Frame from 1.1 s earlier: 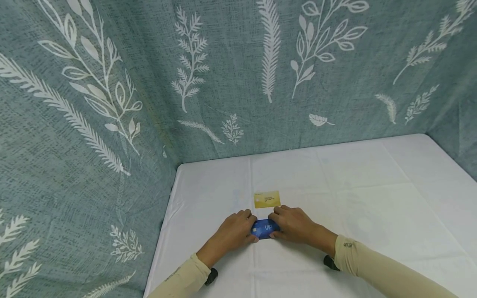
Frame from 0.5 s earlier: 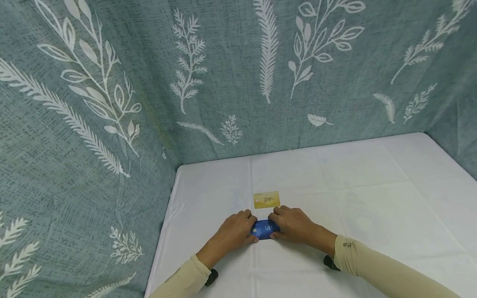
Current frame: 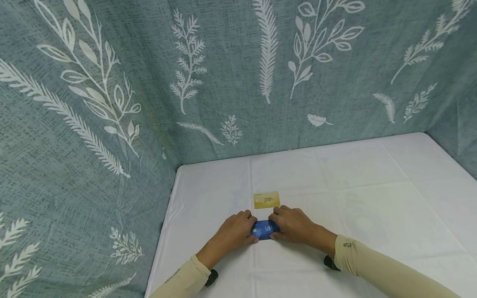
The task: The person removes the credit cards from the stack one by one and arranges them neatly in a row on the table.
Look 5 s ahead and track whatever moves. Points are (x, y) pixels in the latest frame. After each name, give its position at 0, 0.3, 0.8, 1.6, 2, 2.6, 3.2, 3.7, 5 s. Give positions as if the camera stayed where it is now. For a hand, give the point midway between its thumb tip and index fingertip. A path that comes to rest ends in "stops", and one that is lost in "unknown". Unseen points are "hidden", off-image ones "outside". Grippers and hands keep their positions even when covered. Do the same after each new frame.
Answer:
left hand: (247, 228) (247, 228) (248, 228) (248, 228) (247, 229) (247, 229) (247, 229) (247, 220) (246, 202)
right hand: (259, 226) (260, 226) (261, 226) (260, 227) (260, 227) (260, 227) (261, 226) (264, 213) (264, 198)

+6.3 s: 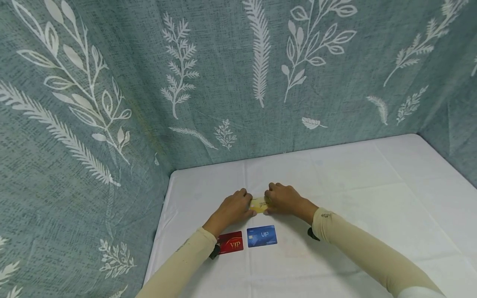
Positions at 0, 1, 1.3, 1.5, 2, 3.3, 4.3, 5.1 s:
gold card: (260, 205) (260, 205) (260, 206) (260, 206) (262, 205) (270, 208) (275, 213) (280, 218)
left hand: (244, 204) (244, 206) (244, 207) (244, 206) (247, 205) (254, 209) (258, 214) (262, 218)
right hand: (255, 203) (255, 203) (255, 204) (255, 204) (257, 203) (265, 207) (271, 212) (276, 218)

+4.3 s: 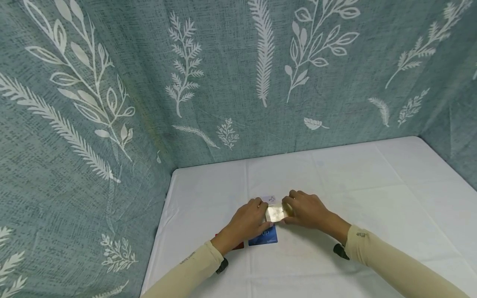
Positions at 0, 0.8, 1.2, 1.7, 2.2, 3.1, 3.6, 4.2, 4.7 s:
gold card: (277, 213) (281, 217) (284, 218) (287, 221) (289, 224) (291, 226) stops
left hand: (260, 213) (263, 218) (266, 219) (268, 221) (271, 223) stops
right hand: (273, 211) (277, 217) (280, 218) (282, 221) (286, 225) stops

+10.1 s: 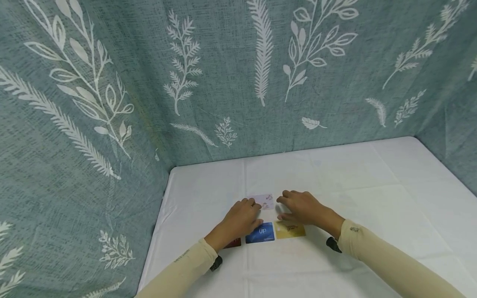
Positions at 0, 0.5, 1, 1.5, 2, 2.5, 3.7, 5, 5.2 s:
left hand: (252, 212) (242, 204) (240, 202) (242, 201) stops
right hand: (268, 208) (262, 203) (259, 200) stops

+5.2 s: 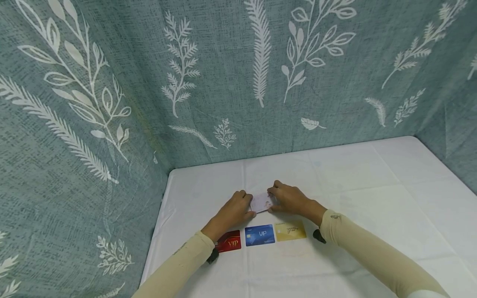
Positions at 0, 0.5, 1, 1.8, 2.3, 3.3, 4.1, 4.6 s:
pale lilac patterned card: (261, 203) (266, 203) (270, 205) (280, 210) (288, 212) (296, 215) (303, 218) (311, 219)
left hand: (245, 204) (249, 203) (254, 207) (261, 211) (268, 213) (275, 216) (282, 217) (289, 219)
right hand: (258, 199) (263, 200) (268, 202) (278, 207) (285, 210) (293, 213) (300, 215) (308, 217)

